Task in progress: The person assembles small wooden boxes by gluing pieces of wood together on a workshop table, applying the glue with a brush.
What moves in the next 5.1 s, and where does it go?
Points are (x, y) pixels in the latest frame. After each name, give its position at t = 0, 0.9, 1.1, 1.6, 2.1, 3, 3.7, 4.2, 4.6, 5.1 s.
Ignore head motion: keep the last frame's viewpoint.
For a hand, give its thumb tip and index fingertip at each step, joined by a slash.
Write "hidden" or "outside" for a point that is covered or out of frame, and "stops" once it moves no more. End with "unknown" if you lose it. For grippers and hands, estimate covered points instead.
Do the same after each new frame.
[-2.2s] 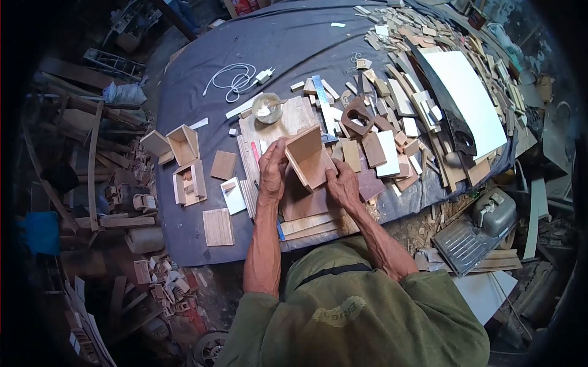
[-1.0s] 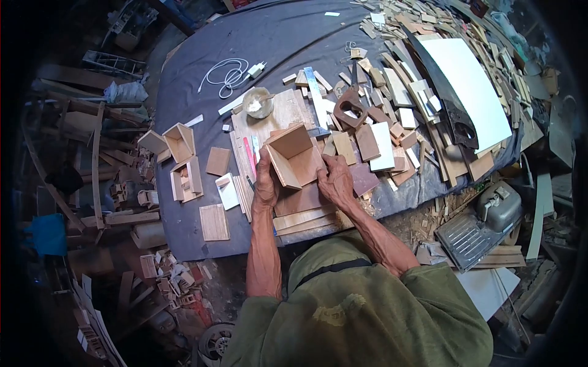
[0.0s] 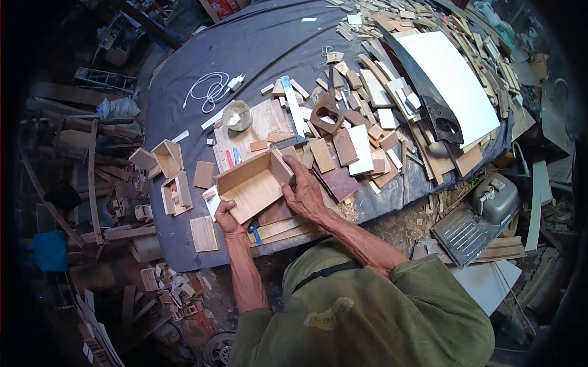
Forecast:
L-shaped wooden box assembly: (250, 188) (271, 180) (250, 183) stops
brown square plywood panel: (280, 167) (297, 163) (278, 170) (222, 193) (178, 195) (188, 189) (195, 176) (211, 145) (234, 140) (238, 141)
left hand: (231, 202)/(234, 178) (256, 186)/(245, 175) (235, 191)/(220, 173) (208, 187)/(211, 173) (185, 209)/(184, 177) (192, 199)/(196, 178) (208, 184)/(196, 163) (223, 157)/(211, 137) (245, 153)/(233, 129) (247, 156)/(233, 133)
right hand: (288, 185)/(289, 157) (312, 170)/(301, 168) (294, 175)/(282, 174) (232, 202)/(228, 194) (212, 194)/(218, 201) (287, 138)/(301, 142) (235, 110)/(237, 107) (235, 108)/(236, 105) (236, 107)/(239, 105) (242, 104)/(246, 103)

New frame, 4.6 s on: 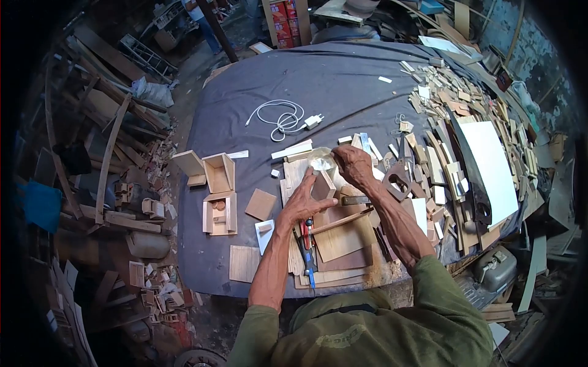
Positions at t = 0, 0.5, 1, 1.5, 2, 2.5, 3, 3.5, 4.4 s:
brown square plywood panel: (322, 186) (326, 188) (326, 189) (325, 188) (323, 188) (321, 190) (345, 215) (373, 238) (383, 255)
wooden glue brush: (329, 156) (330, 159) (327, 160) (326, 162) (364, 140) (377, 140) (376, 171) (397, 183) (419, 211)
right hand: (334, 156)/(335, 153) (338, 153)/(340, 153) (336, 154)/(337, 153) (333, 154)/(336, 155) (360, 144)/(356, 152) (388, 169)/(380, 167) (386, 208)/(374, 203) (405, 215)/(395, 213) (414, 237)/(404, 233)

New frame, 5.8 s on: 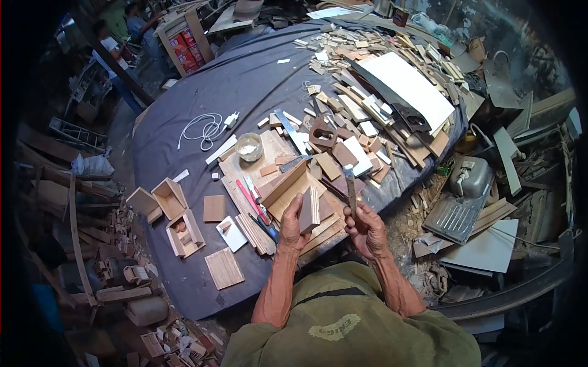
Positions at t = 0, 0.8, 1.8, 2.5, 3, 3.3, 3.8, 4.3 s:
brown square plywood panel: (309, 210) (358, 171) (407, 163) (371, 155) (371, 155) (366, 156) (359, 158) (348, 153)
pale plywood panel: hidden hidden (347, 115) (348, 134) (350, 133) (347, 133) (337, 138) (338, 143)
wooden glue brush: (351, 191) (387, 162) hidden (397, 150) (394, 152) (389, 152) stops
left hand: (296, 194)/(309, 196) (348, 162)/(344, 163) (352, 120)/(343, 121) (357, 159)/(355, 148) (354, 160)/(355, 149) (357, 160)/(354, 150) (361, 162)/(350, 151) (347, 157)/(334, 151)
right hand: (360, 208)/(353, 203) (376, 173)/(376, 177) (423, 168)/(422, 172) (386, 159)/(383, 161) (383, 159)/(381, 160) (378, 161)/(377, 162) (371, 161)/(371, 156) (377, 158)/(375, 159)

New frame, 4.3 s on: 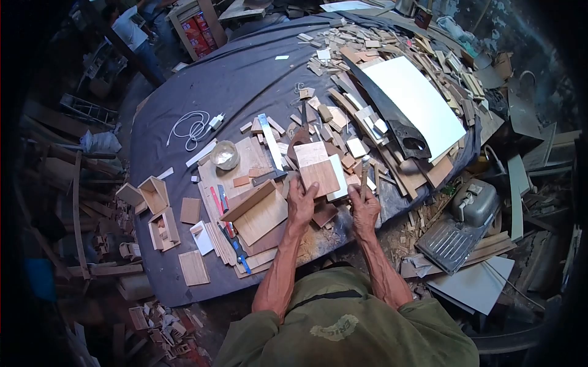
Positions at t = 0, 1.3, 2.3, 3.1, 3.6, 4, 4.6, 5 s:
brown square plywood panel: (319, 178) (327, 183) (257, 227) (244, 237) (242, 233) (242, 233) (235, 230) (235, 232)
wooden glue brush: (364, 182) (368, 174) (274, 215) (262, 224) (262, 225) (263, 221) (260, 225) (257, 237)
left hand: (315, 184)/(306, 173) (338, 206)/(315, 158) (270, 248)/(255, 210) (257, 259)/(243, 222) (254, 257)/(243, 218) (253, 255)/(242, 217) (249, 251)/(235, 216) (249, 253)/(234, 220)
right hand: (350, 189)/(350, 189) (358, 188)/(360, 182) (295, 229)/(288, 218) (283, 237)/(276, 228) (284, 234)/(276, 226) (281, 230)/(274, 222) (285, 235)/(276, 229) (279, 244)/(271, 237)

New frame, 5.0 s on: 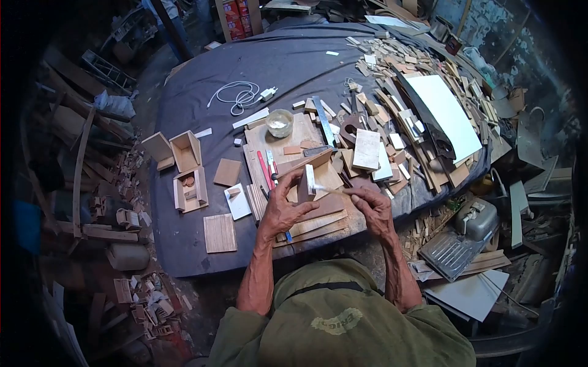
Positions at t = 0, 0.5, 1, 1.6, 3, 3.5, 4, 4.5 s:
brown square plywood panel: (306, 184) (300, 186) (291, 185) (288, 177) (279, 172) (273, 155) (282, 160) (280, 165)
wooden glue brush: (331, 190) (321, 193) (313, 131) (284, 114) (283, 117) (300, 130) (311, 162) (314, 129)
left hand: (317, 207)/(308, 172) (313, 208)/(302, 175) (304, 208)/(290, 174) (301, 198)/(283, 169) (292, 192)/(273, 164) (288, 177)/(265, 145) (296, 183)/(268, 146) (293, 185)/(262, 152)
right hand: (352, 198)/(346, 191) (343, 201)/(336, 195) (332, 138)/(332, 135) (289, 112)/(290, 111) (291, 110)/(291, 111) (327, 131)/(319, 128) (341, 165)/(332, 160) (336, 135)/(332, 134)

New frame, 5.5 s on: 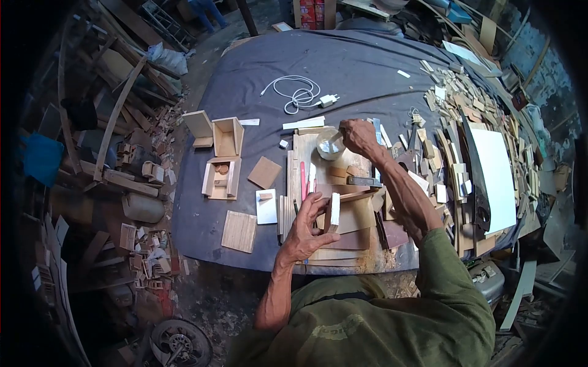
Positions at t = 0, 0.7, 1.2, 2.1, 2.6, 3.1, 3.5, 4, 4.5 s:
brown square plywood panel: (333, 213) (331, 209) (331, 207) (330, 207) (309, 206) (322, 223) (314, 221) (319, 229) (322, 227)
wooden glue brush: (335, 139) (334, 139) (331, 142) (341, 139) (383, 143) (356, 189) (354, 214) (345, 221) (355, 216)
left hand: (340, 239)/(320, 194) (339, 234)/(320, 192) (338, 232)/(320, 191) (336, 231)/(318, 191) (299, 210)/(314, 186) (306, 218)/(325, 206) (300, 218)/(318, 208) (308, 224)/(328, 217) (313, 223)/(327, 220)
right hand: (343, 131)/(343, 130) (343, 139)/(342, 136) (338, 134)/(342, 135) (353, 132)/(355, 135) (396, 163)/(391, 161) (343, 226)/(356, 198) (366, 229)/(358, 219) (361, 235)/(360, 222) (370, 232)/(367, 220)

